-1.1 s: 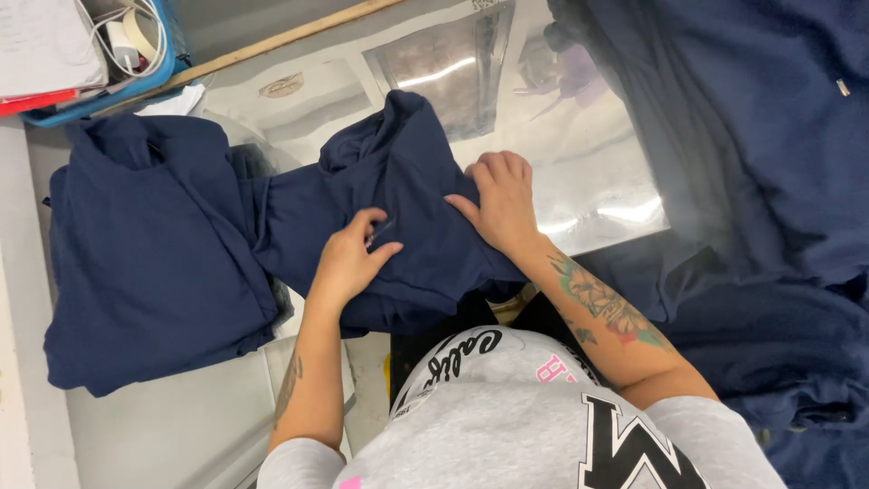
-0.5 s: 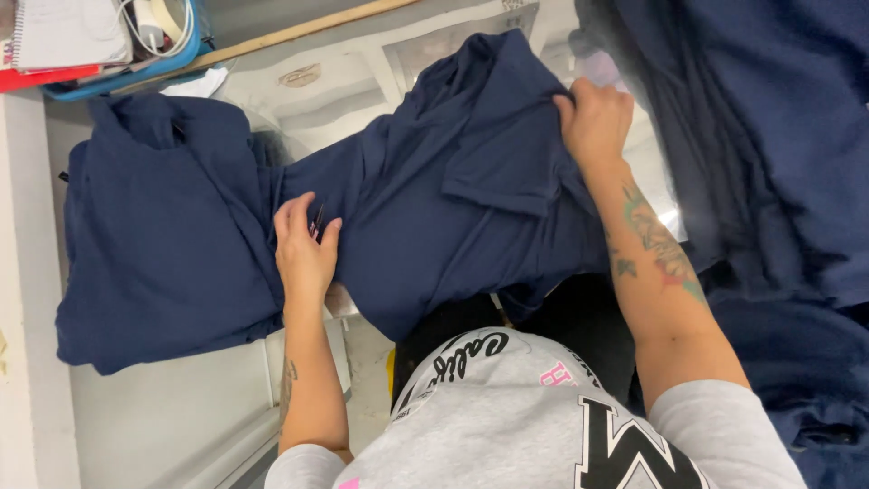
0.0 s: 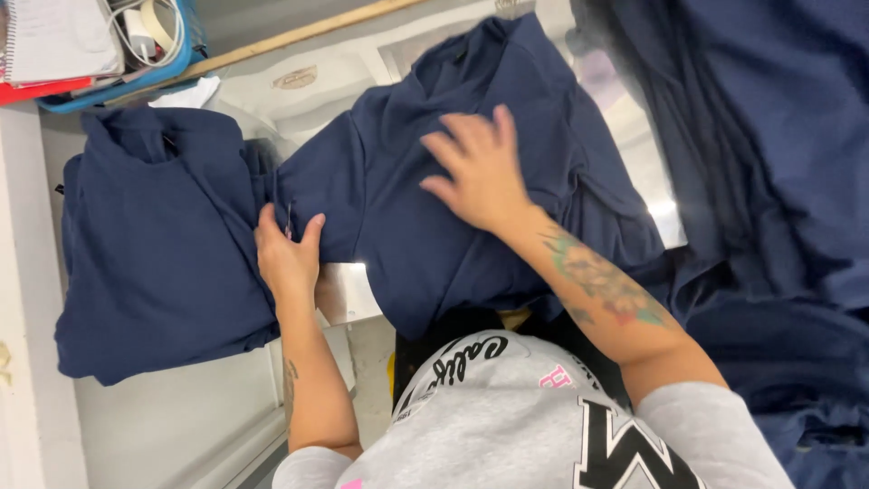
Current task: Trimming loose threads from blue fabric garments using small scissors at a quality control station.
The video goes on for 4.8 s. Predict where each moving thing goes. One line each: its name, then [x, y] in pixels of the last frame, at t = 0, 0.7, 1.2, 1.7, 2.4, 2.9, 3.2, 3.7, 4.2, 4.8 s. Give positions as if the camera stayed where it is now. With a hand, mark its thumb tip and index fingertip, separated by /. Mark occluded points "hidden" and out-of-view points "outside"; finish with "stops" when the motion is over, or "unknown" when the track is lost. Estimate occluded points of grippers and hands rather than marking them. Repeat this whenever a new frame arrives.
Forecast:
navy blue T-shirt: [468, 190] [498, 192] [508, 187] [525, 185] [525, 179] [526, 182] [522, 187] [493, 334] [456, 152] [456, 152]
small black thread scissors: [289, 224] [361, 226] [459, 200] [480, 134] [476, 130] [399, 255] [431, 255] [14, 318] hidden hidden
left hand: [319, 218]/[270, 205] [384, 203]/[390, 182] [439, 204]/[462, 187] [466, 144]/[488, 122] [457, 134]/[480, 112] [428, 261]/[416, 238] [420, 266]/[425, 250] [99, 284]/[82, 273] [315, 214]/[311, 183] [489, 298]/[487, 284]
right hand: [425, 182]/[429, 140] [561, 96]/[519, 80] [513, 144]/[517, 97] [534, 214]/[544, 197] [591, 201]/[596, 196] [641, 249]/[667, 230] [660, 223]/[667, 214] outside [598, 216]/[610, 143] [630, 239]/[650, 189]

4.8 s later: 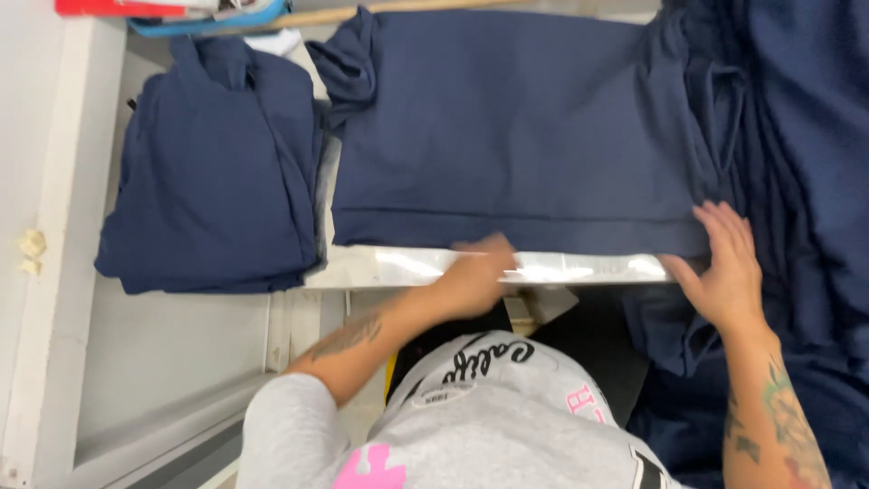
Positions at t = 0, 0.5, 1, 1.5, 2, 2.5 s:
navy blue T-shirt: [523, 136] [511, 139] [524, 131] [519, 132] [520, 146] [525, 170]
small black thread scissors: hidden hidden [341, 191] [320, 186] [294, 195] [352, 134]
left hand: [515, 286]/[515, 272] [340, 200]/[344, 192] [370, 204]/[358, 173] [344, 193]/[343, 185] [317, 193]/[313, 200] [373, 149]/[368, 146]
right hand: [666, 257]/[698, 211] [726, 186]/[732, 185] [729, 181]/[732, 174] [744, 182]/[732, 182] [703, 254]/[725, 230] [648, 211]/[651, 227]

